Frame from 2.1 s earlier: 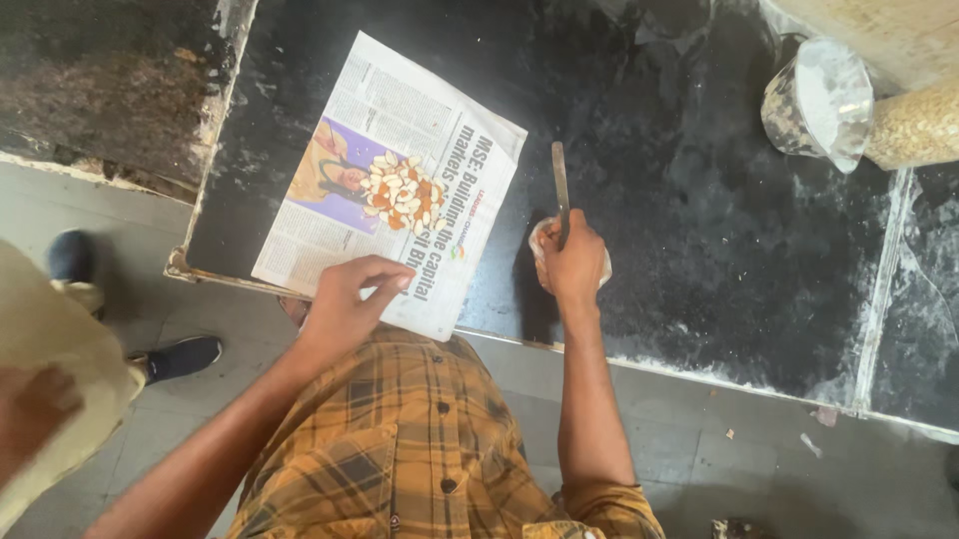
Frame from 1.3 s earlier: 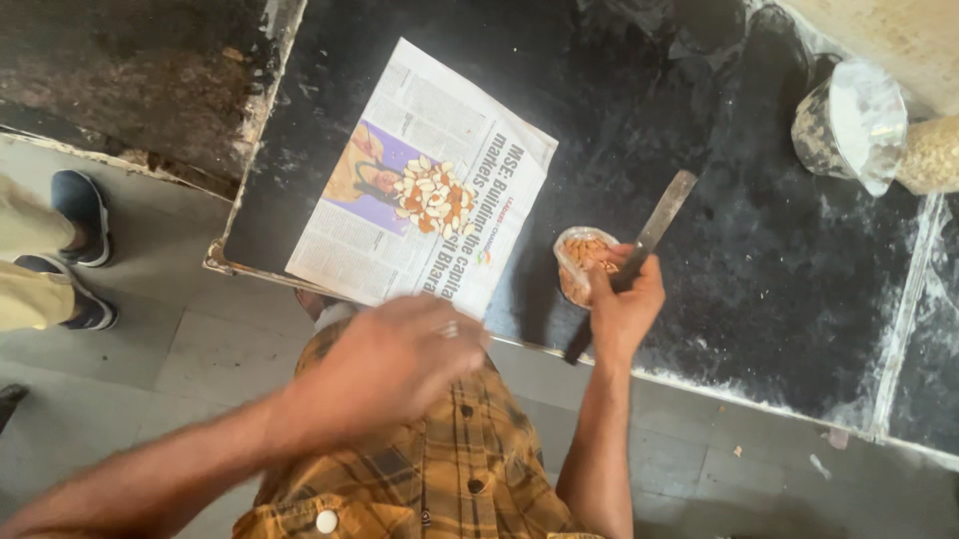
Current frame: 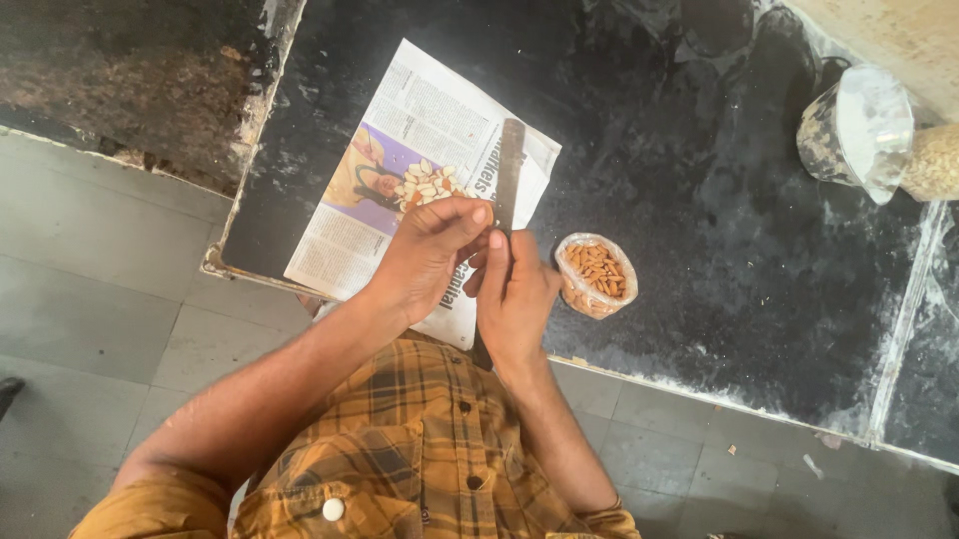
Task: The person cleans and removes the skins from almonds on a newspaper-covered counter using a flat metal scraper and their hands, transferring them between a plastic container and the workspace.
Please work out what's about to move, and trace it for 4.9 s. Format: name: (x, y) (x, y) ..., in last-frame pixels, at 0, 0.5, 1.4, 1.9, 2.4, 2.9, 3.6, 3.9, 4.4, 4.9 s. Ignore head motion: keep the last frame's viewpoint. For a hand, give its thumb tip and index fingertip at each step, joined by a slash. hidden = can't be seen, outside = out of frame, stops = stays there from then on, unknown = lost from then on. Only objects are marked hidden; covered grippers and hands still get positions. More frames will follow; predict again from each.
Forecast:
flat metal scraper blade: (498, 240) (498, 239) (505, 239) (499, 232) (480, 229) (515, 232) (597, 350) (620, 372) (627, 360) (613, 293)
single almond: (489, 214) (487, 213) (500, 215) (498, 214) (485, 202) (457, 199) hidden hidden hidden hidden
left hand: (477, 210)/(491, 218) (476, 213)/(490, 218) (493, 216)/(501, 222) (489, 213)/(498, 210) (476, 205)/(483, 207) (453, 207)/(452, 200) (497, 236)/(504, 229) (572, 258)/(581, 252) (557, 245)/(566, 237) (560, 288)/(569, 285)
right hand: (497, 233)/(487, 245) (494, 233)/(487, 252) (500, 228)/(491, 249) (497, 221)/(490, 239) (482, 215)/(467, 228) (487, 220)/(498, 224) (616, 322)/(601, 326) (657, 367)/(625, 363) (670, 348)/(629, 344) (569, 290)/(573, 285)

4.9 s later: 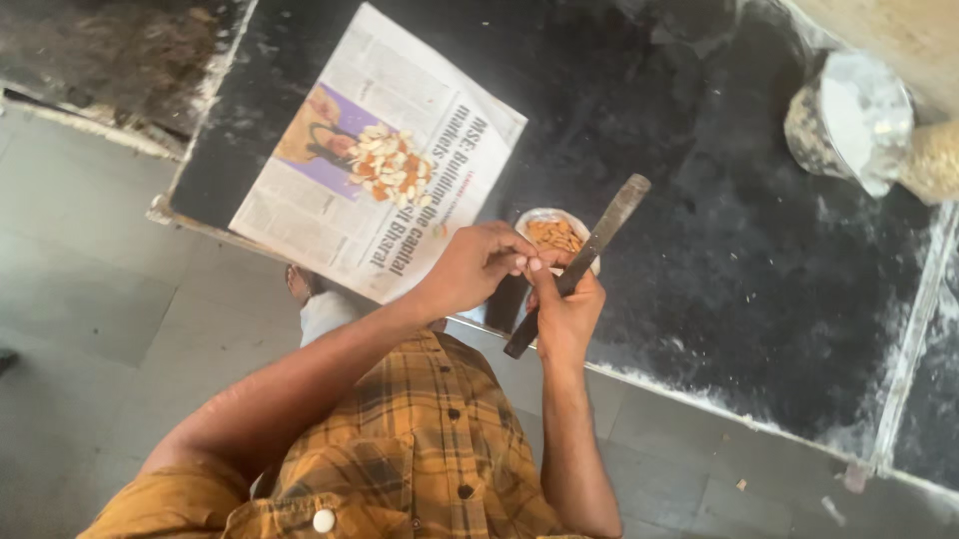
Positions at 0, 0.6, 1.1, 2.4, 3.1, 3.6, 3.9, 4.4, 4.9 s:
flat metal scraper blade: (578, 265) (494, 239) (436, 206) (428, 201) (421, 204) (509, 232) (580, 293) (605, 359) (597, 350)
single almond: (532, 259) (452, 229) (423, 179) (422, 183) (416, 176) (382, 159) hidden hidden hidden
left hand: (522, 258)/(532, 255) (439, 223)/(450, 222) (409, 177)/(422, 183) (411, 180)/(418, 192) (410, 185)/(414, 179) (377, 159)/(383, 152) (406, 169)/(411, 164) (552, 240)/(554, 241) (551, 250)/(557, 240)
right hand: (534, 261)/(537, 256) (465, 227)/(465, 233) (430, 202)/(423, 211) (420, 196)/(420, 218) (417, 192)/(409, 203) (514, 216)/(504, 230) (593, 280)/(576, 286) (625, 349)/(606, 352) (615, 339)/(594, 345)

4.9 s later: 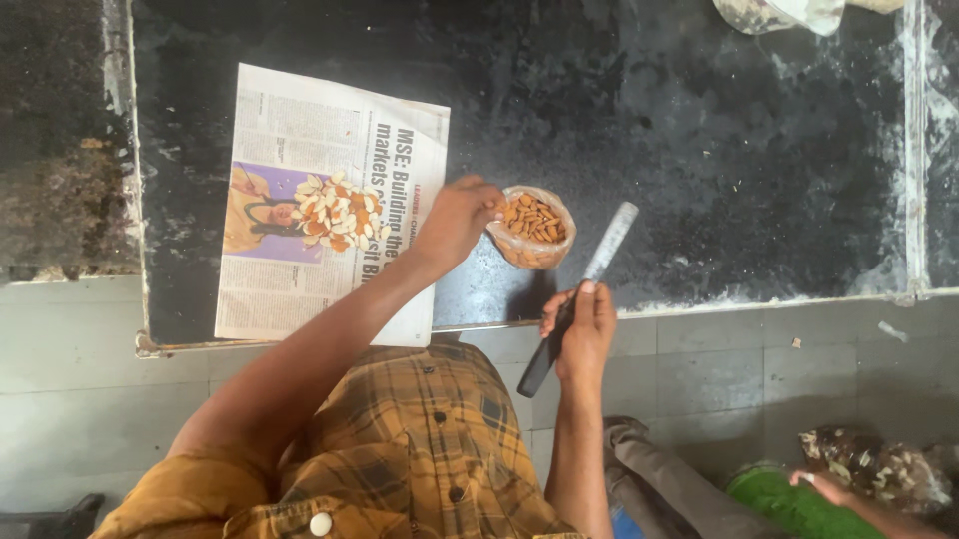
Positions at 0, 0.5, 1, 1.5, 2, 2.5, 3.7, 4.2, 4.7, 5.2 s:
flat metal scraper blade: (578, 298) (452, 224) (359, 248) (351, 241) (352, 240) (352, 239) (352, 236) (420, 224) (536, 277) (609, 333)
single almond: hidden (416, 241) (339, 213) (337, 212) (339, 210) (338, 209) (352, 210) (344, 195) hidden hidden
left hand: (499, 215)/(501, 203) (405, 244)/(403, 241) (326, 220)/(340, 219) (322, 215)/(344, 213) (325, 214)/(343, 210) (322, 214)/(342, 212) (344, 220)/(352, 223) (350, 202)/(346, 192) (358, 172)/(360, 165) (516, 213)/(523, 213)
right hand: (592, 281)/(573, 294) (420, 229)/(438, 235) (351, 242)/(349, 252) (341, 234)/(349, 254) (343, 235)/(350, 253) (341, 234)/(350, 254) (342, 231)/(347, 246) (414, 203)/(410, 219) (543, 259)/(528, 272) (624, 316)/(606, 328)

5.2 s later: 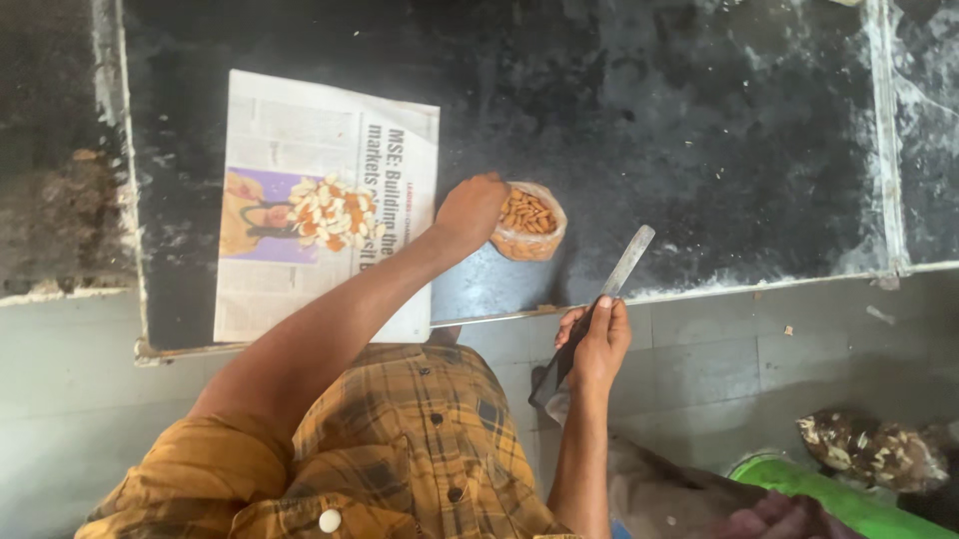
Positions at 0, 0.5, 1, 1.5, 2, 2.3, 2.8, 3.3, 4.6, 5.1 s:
flat metal scraper blade: (593, 316) (505, 264) (326, 246) (318, 249) (327, 248) (330, 251) (330, 249) (417, 231) (572, 312) (548, 295)
single almond: hidden (454, 208) (310, 223) (306, 222) (308, 227) (312, 228) (320, 226) (327, 210) hidden hidden
left hand: (493, 202)/(501, 202) (451, 216)/(458, 207) (296, 227)/(317, 232) (295, 228)/(311, 227) (297, 230)/(309, 230) (299, 230)/(314, 239) (313, 230)/(323, 241) (331, 217)/(318, 209) (517, 206)/(527, 200) (500, 212)/(503, 203)
right hand: (607, 298)/(590, 311) (509, 253)/(497, 265) (313, 240)/(326, 257) (307, 247)/(323, 267) (313, 243)/(328, 262) (315, 244)/(329, 258) (322, 243)/(325, 260) (400, 212)/(404, 227) (573, 289)/(566, 299) (554, 272)/(540, 285)

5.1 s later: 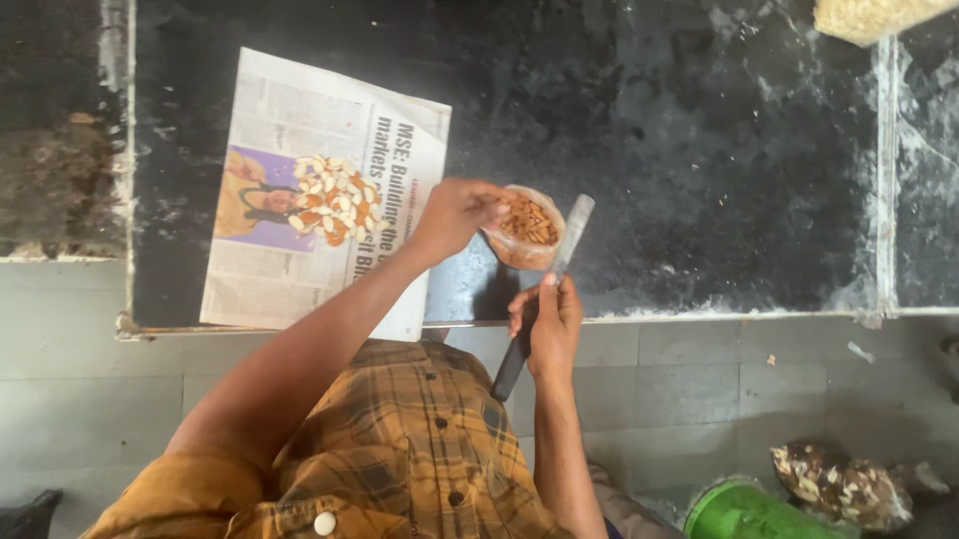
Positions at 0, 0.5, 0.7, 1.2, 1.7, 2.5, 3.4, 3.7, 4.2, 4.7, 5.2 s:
flat metal scraper blade: (542, 296) (385, 231) (365, 234) (355, 228) (356, 227) (354, 225) (371, 230) (376, 239) (379, 243) (376, 236) (439, 243)
single almond: (508, 204) (373, 202) (351, 203) (343, 199) (344, 199) (343, 198) (363, 200) (367, 211) (369, 211) (365, 202) hidden
left hand: (504, 208)/(507, 199) (359, 201)/(380, 206) (335, 203)/(360, 204) (327, 200)/(349, 200) (327, 199)/(347, 198) (329, 200)/(347, 199) (352, 206)/(363, 212) (357, 211)/(368, 220) (360, 211)/(371, 219) (363, 208)/(366, 213) (378, 196)/(376, 180)
right hand: (551, 274)/(536, 285) (372, 220)/(377, 242) (351, 226)/(359, 247) (343, 222)/(354, 243) (343, 221)/(355, 242) (343, 220)/(355, 244) (355, 220)/(363, 237) (362, 224)/(369, 242) (364, 224)/(367, 241) (365, 218)/(367, 234) (414, 223)/(424, 227)

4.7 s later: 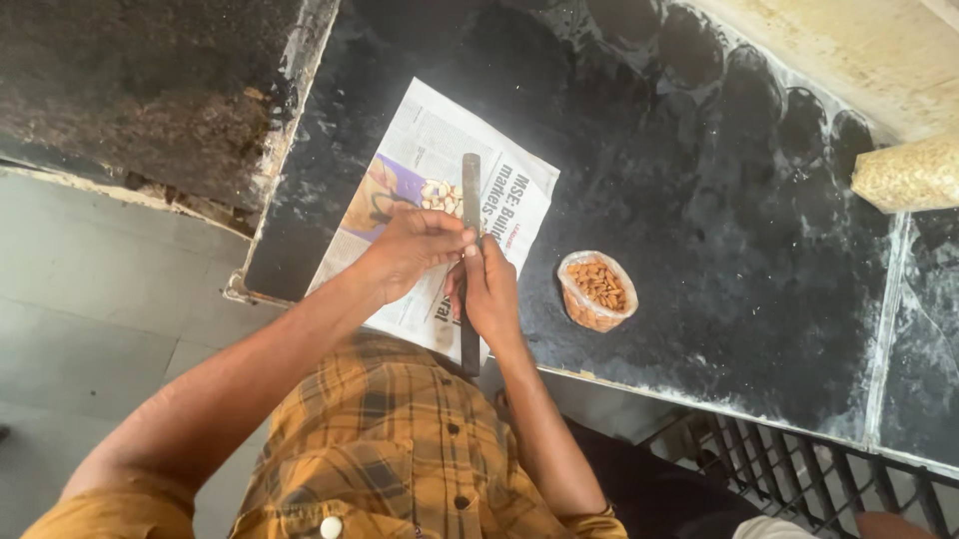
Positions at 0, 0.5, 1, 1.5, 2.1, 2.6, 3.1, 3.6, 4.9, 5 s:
flat metal scraper blade: (470, 264) (508, 282) (546, 389) (528, 409) (551, 374) (613, 309) (569, 289) (563, 292) (568, 309) (575, 301)
single almond: hidden hidden hidden hidden hidden hidden (467, 263) (481, 250) (531, 268) (552, 268)
left hand: (467, 236)/(466, 241) (465, 228)/(465, 214) (475, 247)/(482, 245) (501, 335)/(503, 337) (588, 273)/(588, 276) (540, 292)/(542, 294) (459, 263)/(464, 267) (476, 245)/(479, 243) (527, 263)/(529, 267) (547, 266)/(549, 269)
right hand: (467, 245)/(461, 260) (492, 260)/(496, 265) (543, 364)/(543, 369) (529, 385)/(528, 392) (553, 351)/(550, 359) (626, 286)/(616, 285) (606, 275)/(574, 279) (601, 275)/(571, 277) (579, 300)/(566, 305) (581, 294)/(567, 303)

